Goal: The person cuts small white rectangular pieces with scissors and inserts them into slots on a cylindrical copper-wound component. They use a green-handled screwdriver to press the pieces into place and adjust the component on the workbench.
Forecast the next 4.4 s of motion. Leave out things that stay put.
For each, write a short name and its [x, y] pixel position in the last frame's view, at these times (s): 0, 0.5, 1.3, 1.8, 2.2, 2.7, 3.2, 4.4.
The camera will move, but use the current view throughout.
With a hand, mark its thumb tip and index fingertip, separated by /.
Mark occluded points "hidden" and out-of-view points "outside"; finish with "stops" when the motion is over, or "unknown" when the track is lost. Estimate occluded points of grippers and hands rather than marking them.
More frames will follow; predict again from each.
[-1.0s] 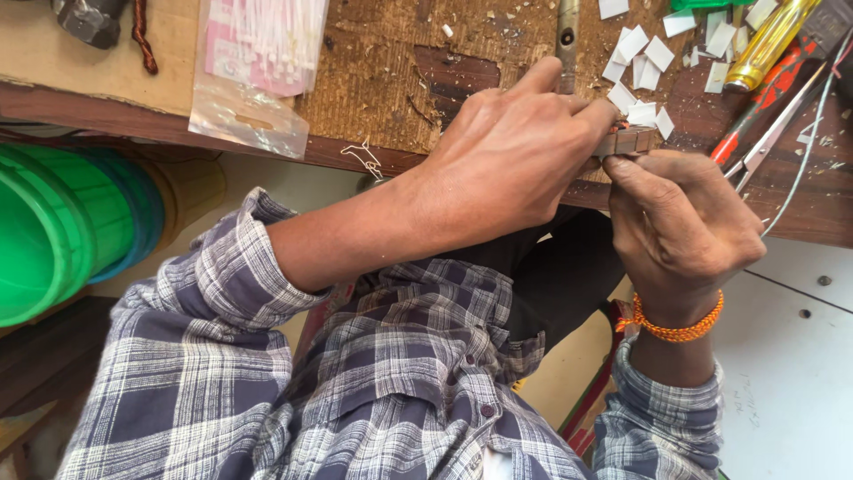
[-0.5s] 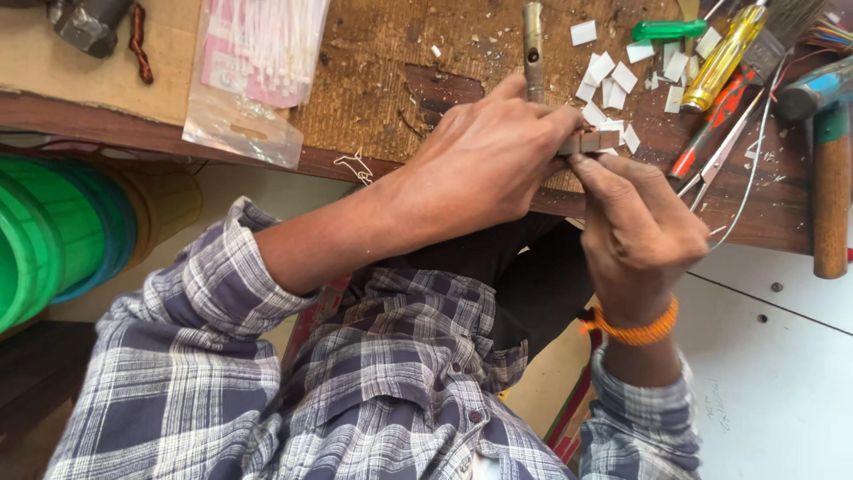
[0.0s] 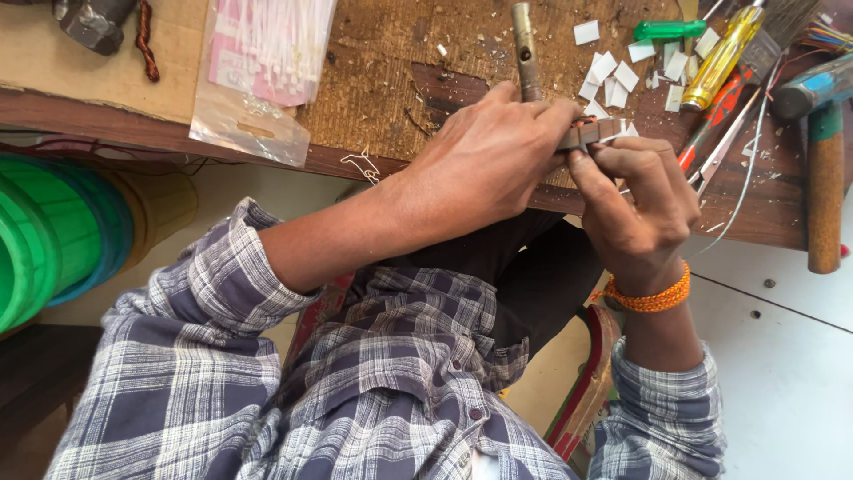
copper-wound stator with metal shaft: [566, 136] [558, 148] [540, 142] [524, 141] [514, 148] [518, 155] [519, 169] [529, 199]
left hand: [549, 156]/[551, 129] [526, 173]/[556, 120] [525, 164]/[554, 111] [508, 175]/[537, 112] [511, 178]/[519, 107] [504, 183]/[514, 131] [499, 193]/[513, 143] [517, 225]/[537, 181]
right hand: [585, 155]/[577, 153] [553, 168]/[584, 171] [564, 155]/[581, 157] [544, 181]/[569, 107] [519, 186]/[545, 133] [527, 180]/[543, 144] [523, 188]/[541, 157] [531, 214]/[559, 173]

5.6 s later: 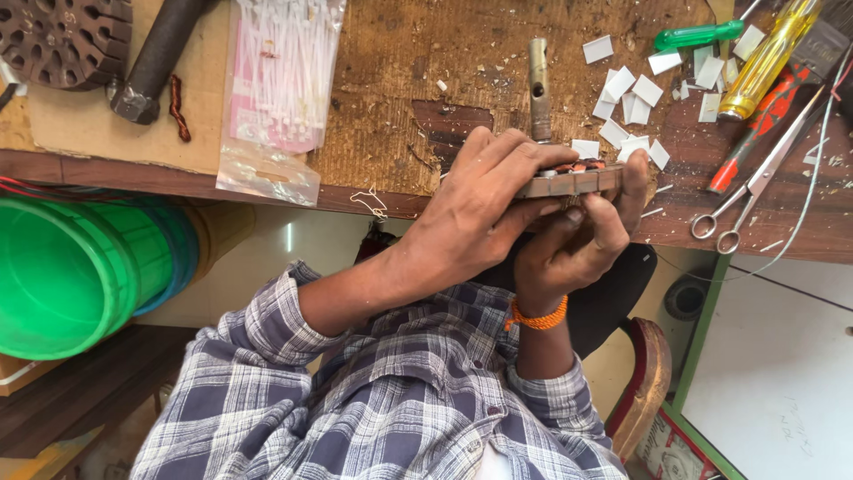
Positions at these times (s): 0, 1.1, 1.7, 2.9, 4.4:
copper-wound stator with metal shaft: [562, 179] [552, 214] [507, 218] [513, 211] [559, 167]
left hand: [546, 203]/[568, 152] [534, 239]/[540, 197] [507, 246]/[510, 232] [497, 222]/[495, 190] [553, 191]/[548, 148]
right hand: [581, 208]/[593, 199] [544, 230]/[599, 190] [519, 234]/[540, 215] [509, 226]/[541, 181] [556, 184]/[584, 182]

